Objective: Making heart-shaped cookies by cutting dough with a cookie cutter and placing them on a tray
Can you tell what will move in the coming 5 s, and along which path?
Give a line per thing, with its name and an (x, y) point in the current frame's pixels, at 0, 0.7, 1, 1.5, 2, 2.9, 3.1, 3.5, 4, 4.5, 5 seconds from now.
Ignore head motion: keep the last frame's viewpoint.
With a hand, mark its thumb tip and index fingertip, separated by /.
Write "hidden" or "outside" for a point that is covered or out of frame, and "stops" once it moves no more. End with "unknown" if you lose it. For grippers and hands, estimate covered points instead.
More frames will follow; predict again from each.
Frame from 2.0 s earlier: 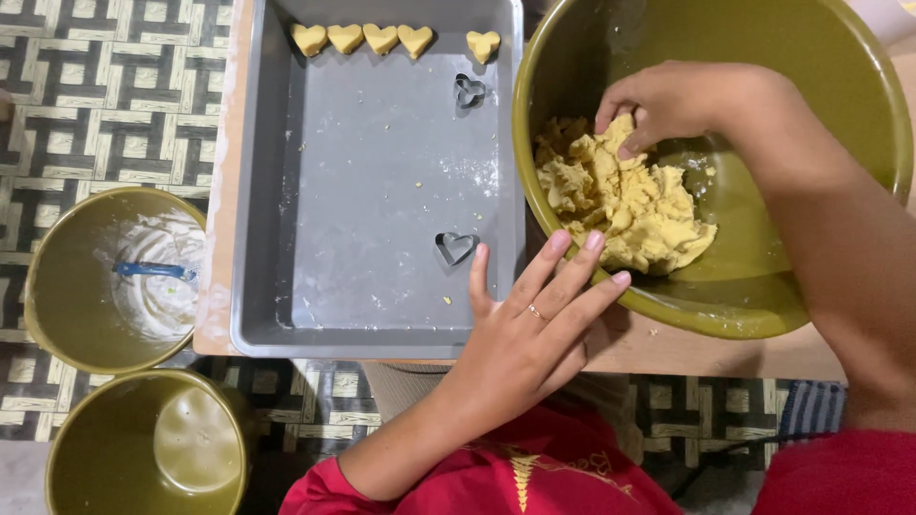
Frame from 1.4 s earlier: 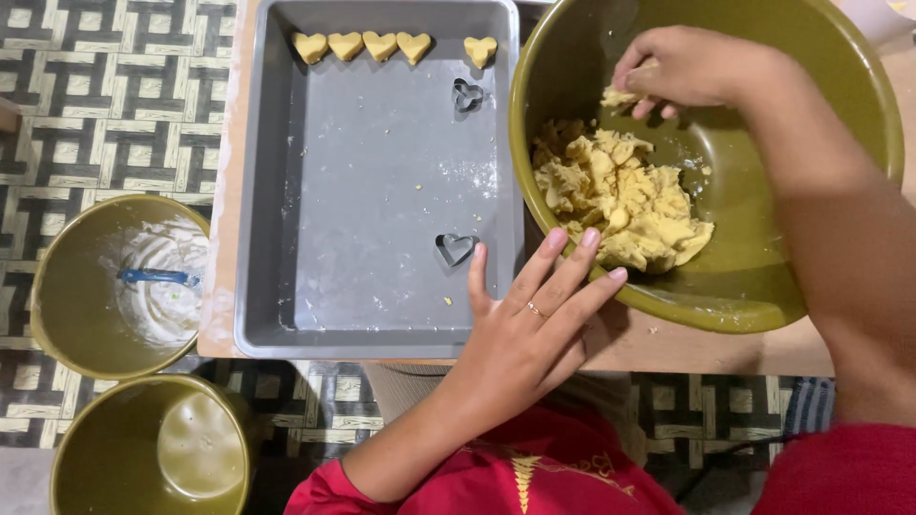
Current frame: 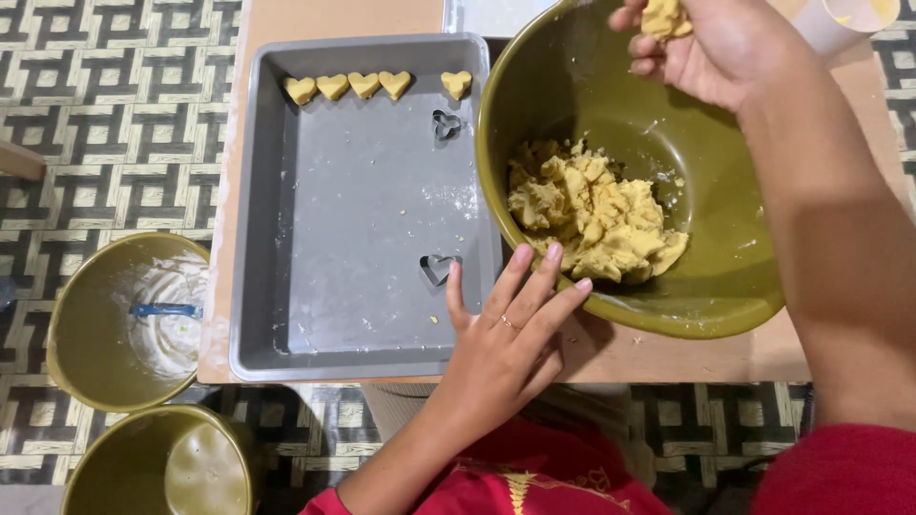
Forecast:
small piece of yellow dough: (664, 17) (596, 47) (642, 18) (630, 42) (590, 33) (592, 23) (646, 1) (638, 7) outside outside outside
right hand: outside/(632, 6) (599, 6)/(560, 31) outside/(607, 23) outside/(605, 39) (588, 7)/(567, 7) outside outside/(614, 13) outside/(635, 32) outside/(608, 10) outside/(618, 7) outside

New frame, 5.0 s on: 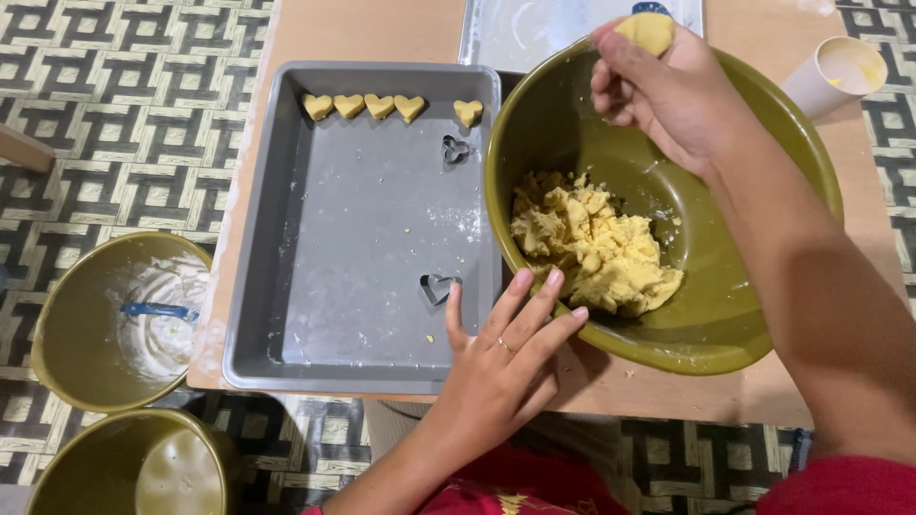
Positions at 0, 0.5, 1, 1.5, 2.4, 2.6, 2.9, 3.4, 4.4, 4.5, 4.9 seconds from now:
small piece of yellow dough: (646, 33) (728, 13) (767, 212) (782, 218) (742, 205) (751, 214) (756, 225) (718, 227) (797, 227) (780, 238) (758, 266)
right hand: (605, 36)/(600, 44) outside/(682, 3) (781, 213)/(756, 168) (822, 213)/(768, 204) (765, 214)/(779, 145) (731, 237)/(741, 169) (748, 220)/(720, 234) (727, 233)/(718, 208) (842, 195)/(778, 205) (829, 196)/(783, 218) (776, 209)/(756, 228)

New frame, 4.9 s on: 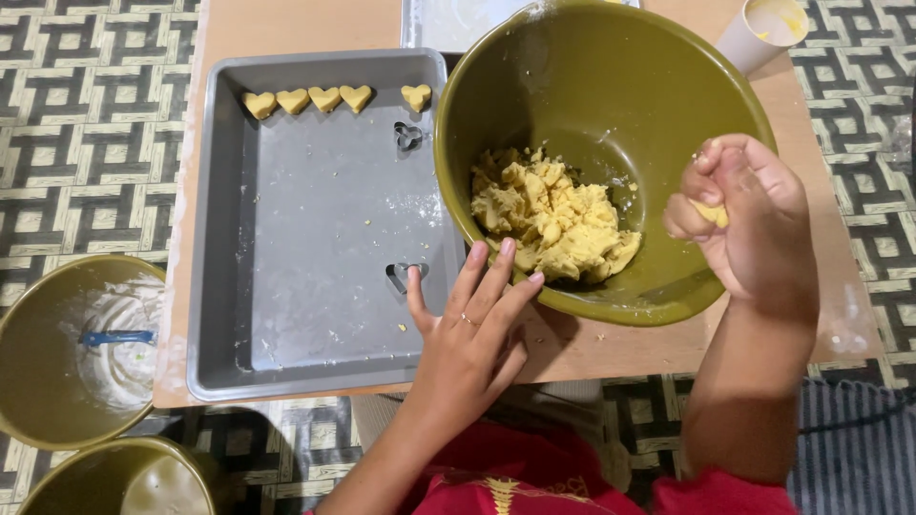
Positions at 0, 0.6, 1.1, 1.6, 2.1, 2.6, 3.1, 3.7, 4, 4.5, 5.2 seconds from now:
small piece of yellow dough: (711, 212) (780, 170) (767, 197) (794, 122) (771, 186) (756, 153) (719, 153) (703, 161) (696, 165) (779, 177) (675, 168)
right hand: (722, 153)/(705, 174) (846, 130)/(754, 148) (822, 131)/(765, 207) (836, 109)/(751, 82) (829, 111)/(764, 171) (808, 109)/(750, 115) (784, 122)/(697, 129) (830, 112)/(786, 165) (748, 143)/(726, 120) (825, 109)/(767, 158) (680, 178)/(691, 129)

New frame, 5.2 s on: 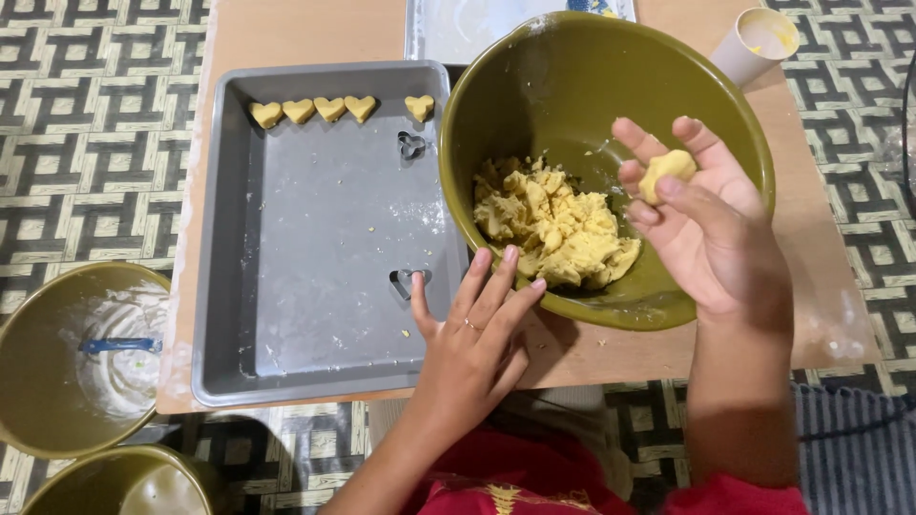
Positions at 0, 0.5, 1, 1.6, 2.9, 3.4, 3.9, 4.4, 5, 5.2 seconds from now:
small piece of yellow dough: (667, 175) (747, 187) (732, 199) (763, 167) (716, 199) (746, 156) (720, 190) (700, 158) (750, 203) (694, 167)
right hand: (672, 184)/(682, 137) (793, 135)/(740, 158) (770, 137)/(727, 176) (821, 133)/(751, 180) (736, 152)/(713, 149) (800, 134)/(728, 135) (767, 142)/(725, 145) (739, 155)/(702, 112) (811, 135)/(760, 190) (727, 163)/(697, 117)

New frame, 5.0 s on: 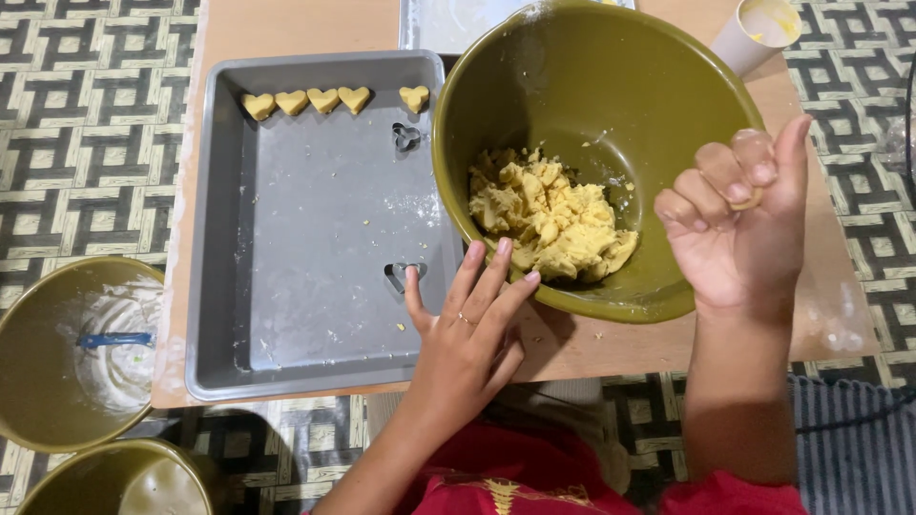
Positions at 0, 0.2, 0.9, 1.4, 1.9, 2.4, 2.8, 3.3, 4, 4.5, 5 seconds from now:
small piece of yellow dough: (747, 195) (691, 158) (713, 169) (740, 177) (686, 167) (674, 176) (686, 174) (640, 174) (640, 183) stops
right hand: (810, 124)/(757, 181) (724, 153)/(695, 107) (768, 138)/(718, 147) (801, 127)/(752, 154) (681, 161)/(664, 121) (685, 153)/(651, 127) (710, 142)/(659, 126) (631, 187)/(629, 124) (643, 182)/(627, 150) (637, 184)/(634, 154) (635, 187)/(631, 152)

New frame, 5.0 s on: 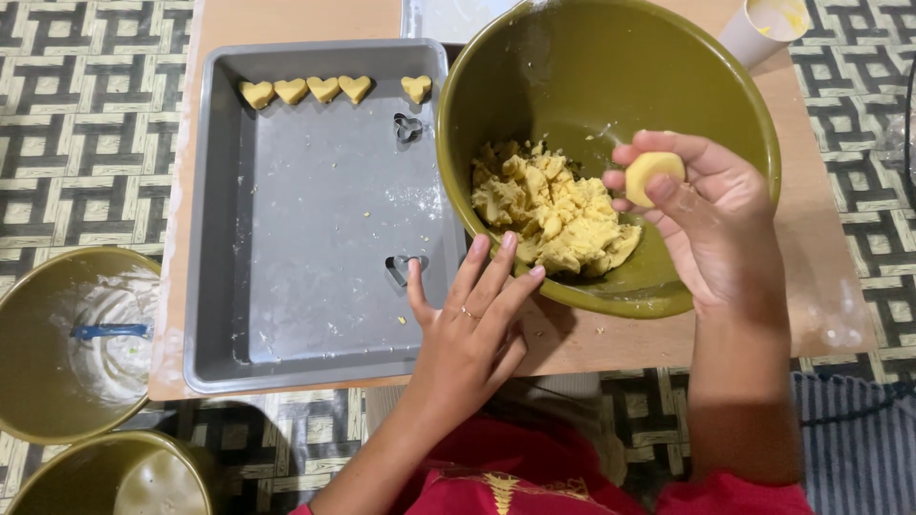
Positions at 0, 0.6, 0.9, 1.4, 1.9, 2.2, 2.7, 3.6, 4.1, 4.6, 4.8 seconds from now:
small piece of yellow dough: (654, 177) (654, 167) (653, 169) (647, 179) (648, 185) (643, 189) (646, 161) (634, 176) (630, 194) (639, 194) (639, 187)
right hand: (645, 181)/(640, 145) (649, 180)/(654, 131) (654, 169)/(659, 144) (633, 188)/(649, 150) (645, 184)/(642, 154) (644, 184)/(639, 165) (638, 190)/(646, 137) (647, 182)/(652, 153) (631, 186)/(632, 155) (619, 196)/(625, 163) (615, 209)/(632, 168)

